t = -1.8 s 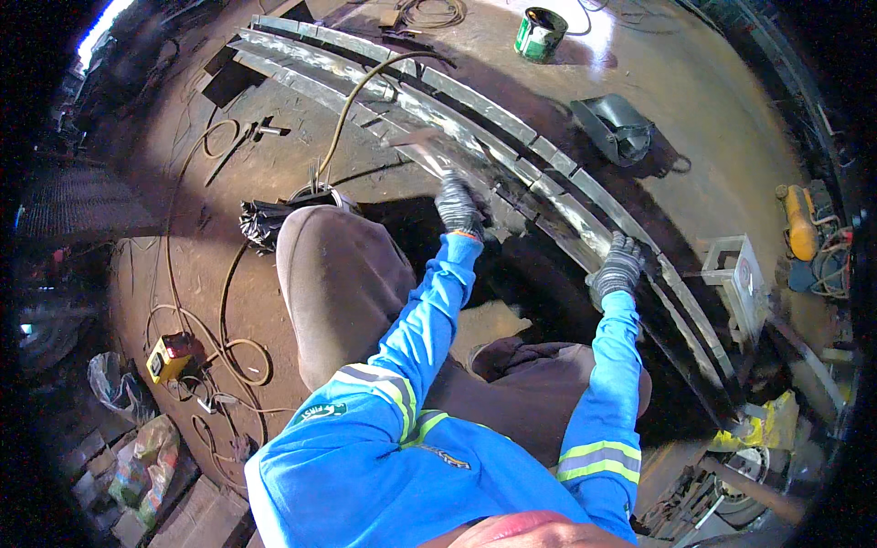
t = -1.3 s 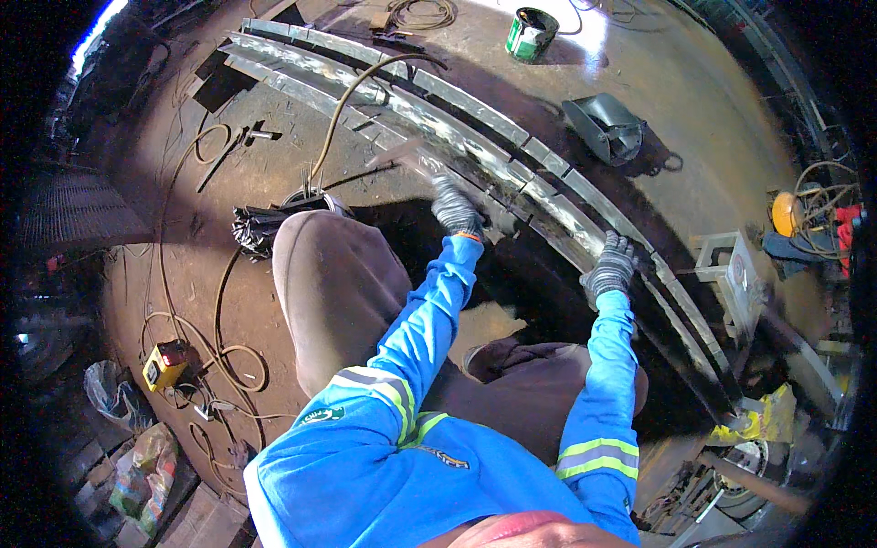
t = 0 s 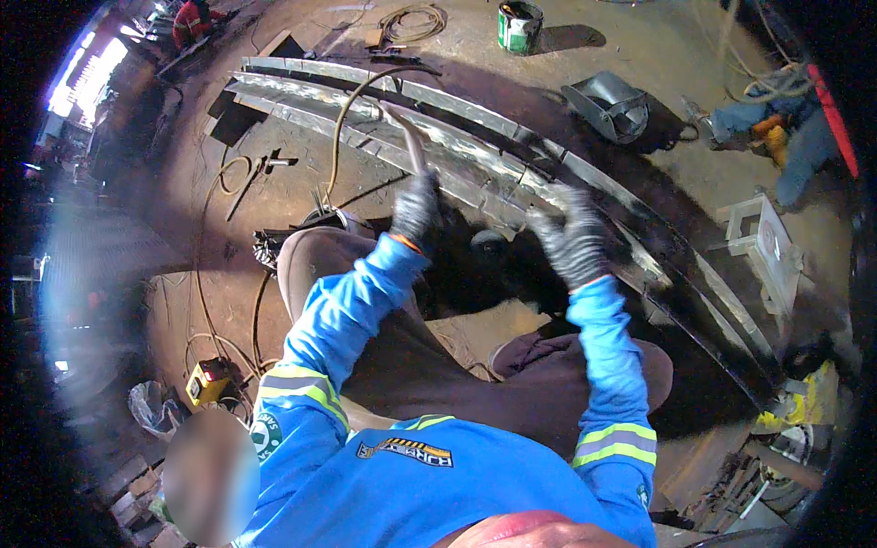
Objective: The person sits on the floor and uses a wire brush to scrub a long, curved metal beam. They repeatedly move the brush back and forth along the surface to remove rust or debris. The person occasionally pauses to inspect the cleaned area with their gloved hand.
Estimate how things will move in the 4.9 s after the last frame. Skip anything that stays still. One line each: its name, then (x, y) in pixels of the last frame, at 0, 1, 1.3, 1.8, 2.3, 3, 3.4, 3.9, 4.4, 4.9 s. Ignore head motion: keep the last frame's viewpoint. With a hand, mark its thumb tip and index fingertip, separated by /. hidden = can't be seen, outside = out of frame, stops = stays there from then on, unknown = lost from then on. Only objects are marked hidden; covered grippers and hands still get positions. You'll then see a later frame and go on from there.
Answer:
chipping hammer: (412, 142) (457, 141) (471, 157) (476, 144) (484, 165) (483, 164) (479, 158) (478, 136) (488, 162) (487, 146)
left hand: (452, 185)/(440, 190) (536, 337)/(532, 319) (538, 335)/(533, 319) (542, 347)/(539, 329) (550, 349)/(548, 331) (542, 354)/(546, 334) (546, 352)/(552, 331) (549, 354)/(550, 337) (541, 351)/(545, 332) (542, 356)/(546, 335)
right hand: (531, 220)/(548, 194) (472, 176)/(481, 160) (475, 172)/(494, 162) (494, 172)/(506, 159) (494, 177)/(514, 174) (490, 171)/(510, 166) (494, 168)/(513, 173) (492, 160)/(509, 158) (498, 164)/(511, 169) (504, 168)/(521, 172)

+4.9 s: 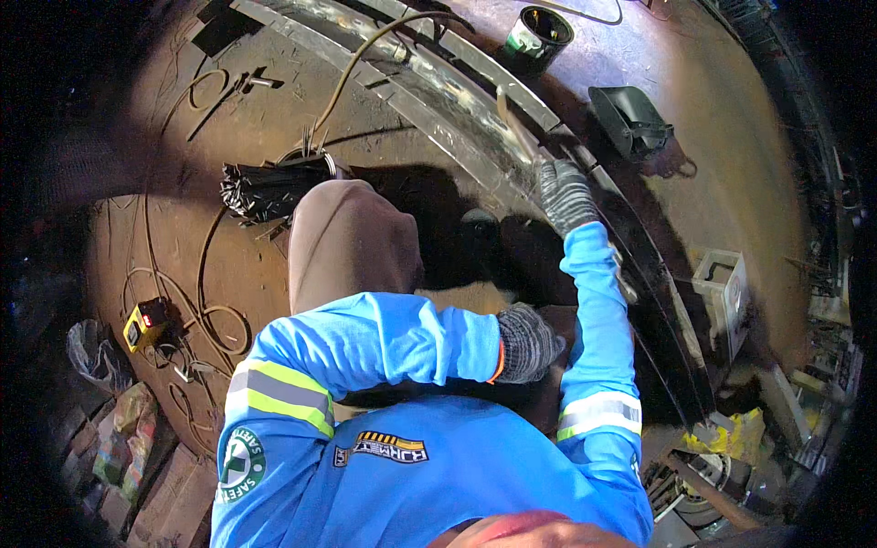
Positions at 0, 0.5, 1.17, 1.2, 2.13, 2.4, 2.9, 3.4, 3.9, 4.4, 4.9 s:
chipping hammer: (518, 132) (508, 118) (494, 109) (496, 107) (495, 138) (501, 132) (510, 140) (461, 84) (434, 65) (449, 87) (455, 99)
right hand: (533, 162)/(542, 167) (522, 157)/(525, 164) (506, 160)/(520, 142) (509, 160)/(524, 141) (507, 161)/(516, 139) (521, 163)/(528, 140) (519, 166)/(523, 144) (489, 117)/(493, 90) (461, 106)/(466, 79) (476, 115)/(477, 96) (479, 119)/(482, 107)

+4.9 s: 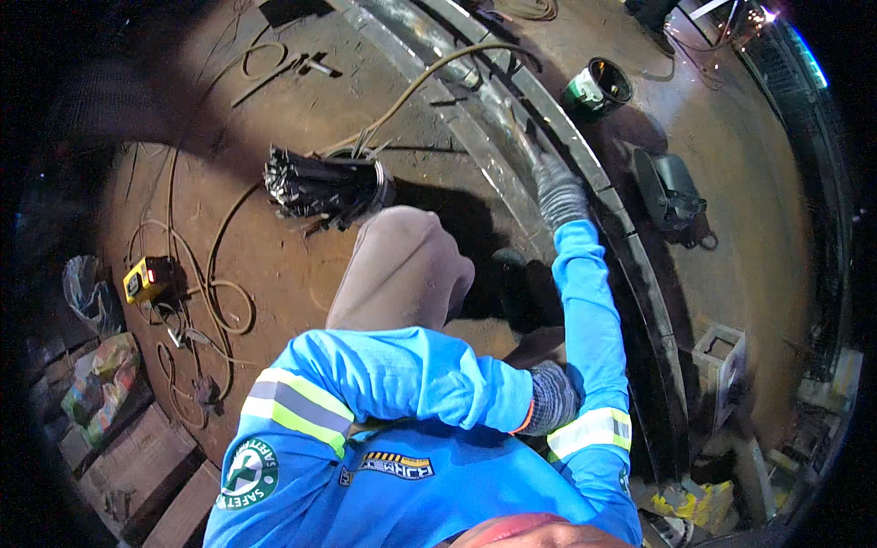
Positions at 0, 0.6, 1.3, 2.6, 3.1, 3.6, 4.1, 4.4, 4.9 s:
chipping hammer: (522, 137) (517, 103) (530, 98) (494, 129) (525, 143) (491, 140) (473, 153) (479, 148) (513, 149)
right hand: (541, 162)/(545, 151) (533, 149)/(540, 130) (550, 150)/(549, 138) (512, 162)/(528, 147) (527, 165)/(539, 165) (510, 171)/(523, 161) (501, 181)/(517, 164) (498, 184)/(514, 176) (516, 189)/(531, 178)

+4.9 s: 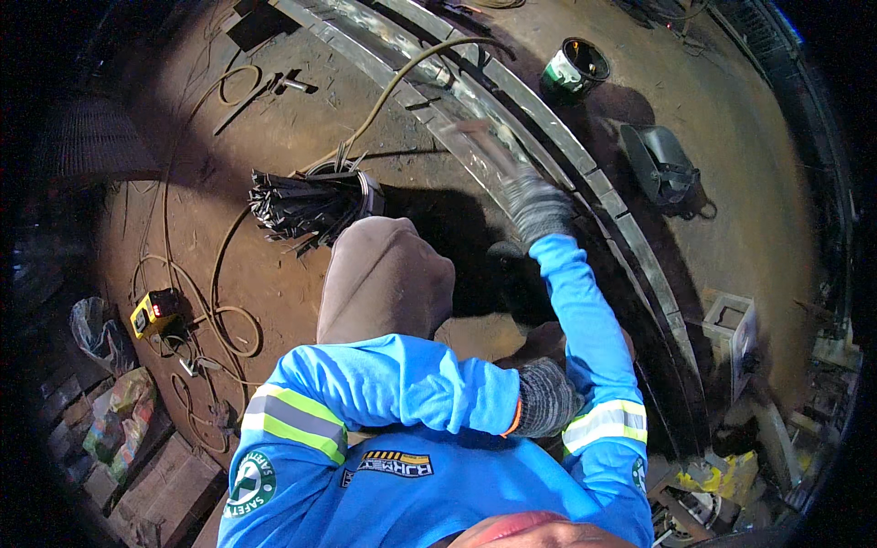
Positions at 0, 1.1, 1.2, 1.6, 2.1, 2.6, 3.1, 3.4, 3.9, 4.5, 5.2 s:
chipping hammer: (491, 147) (506, 148) (494, 152) (499, 141) (488, 138) (452, 101) (461, 94) (473, 77) (459, 96) (463, 65) (450, 92)
left hand: (558, 409)/(560, 397) (560, 405)/(564, 393) (560, 402)/(564, 390) (550, 404)/(555, 393) (550, 400)/(553, 394) (555, 376)/(560, 355) (547, 370)/(549, 360) (550, 390)/(551, 385) (577, 394)/(569, 386) (583, 396)/(575, 387) (570, 397)/(564, 387)
right hand: (499, 187)/(513, 173) (507, 172)/(521, 166) (512, 180)/(525, 174) (503, 162)/(518, 150) (498, 148)/(512, 141) (466, 114)/(478, 110) (473, 109)/(482, 107) (490, 108)/(495, 107) (482, 111)/(489, 115) (483, 107)/(481, 101) (466, 106)/(472, 113)

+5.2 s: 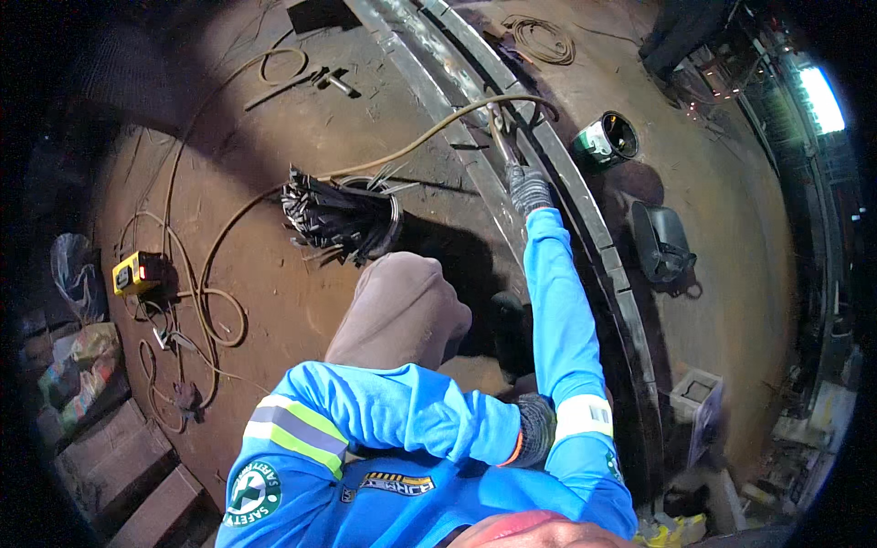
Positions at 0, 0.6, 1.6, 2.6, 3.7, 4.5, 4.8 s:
chipping hammer: (500, 141) (603, 277) (602, 299) (604, 292) (612, 316) (595, 292) (604, 290)
left hand: (553, 448)/(549, 438) (537, 464)/(536, 452) (526, 453)/(524, 438) (530, 455)/(530, 440) (530, 456)/(528, 443) stops
right hand: (513, 159)/(514, 166) (602, 319)/(617, 306) (600, 337)/(616, 319) (599, 334)/(619, 319) (606, 354)/(624, 338) (595, 328)/(612, 313) (600, 328)/(613, 313)

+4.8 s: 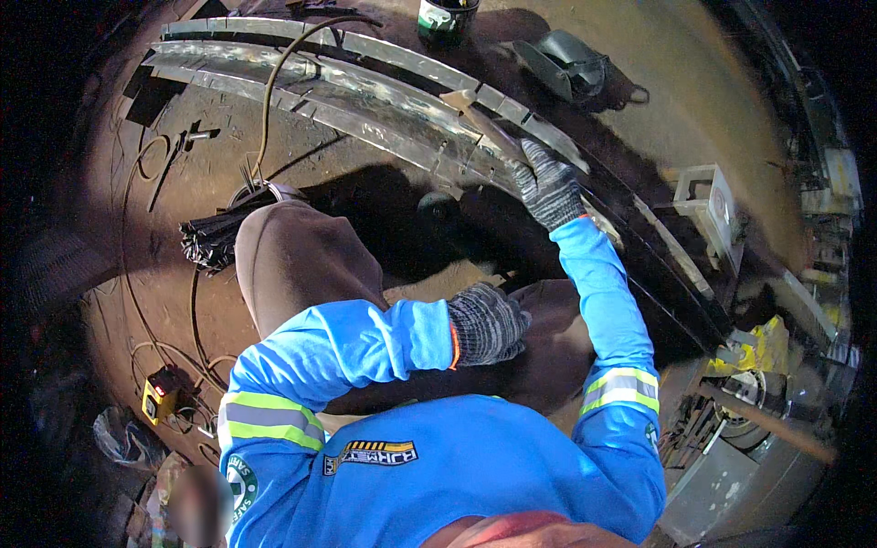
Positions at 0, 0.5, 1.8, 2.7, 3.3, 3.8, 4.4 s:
chipping hammer: (488, 129) (488, 156) (500, 195) (571, 214) (570, 203) (566, 190) (570, 195)
left hand: (513, 343)/(504, 323) (511, 339)/(500, 320) (471, 212)/(467, 192) (541, 214)/(540, 197) (538, 207)/(538, 190) (543, 196)/(545, 175) (543, 202)/(532, 183)
right hand: (508, 166)/(518, 145) (508, 180)/(521, 164) (407, 304)/(409, 277) (394, 297)/(393, 292) (397, 294)/(391, 287) (398, 302)/(390, 294) (402, 298)/(396, 289)

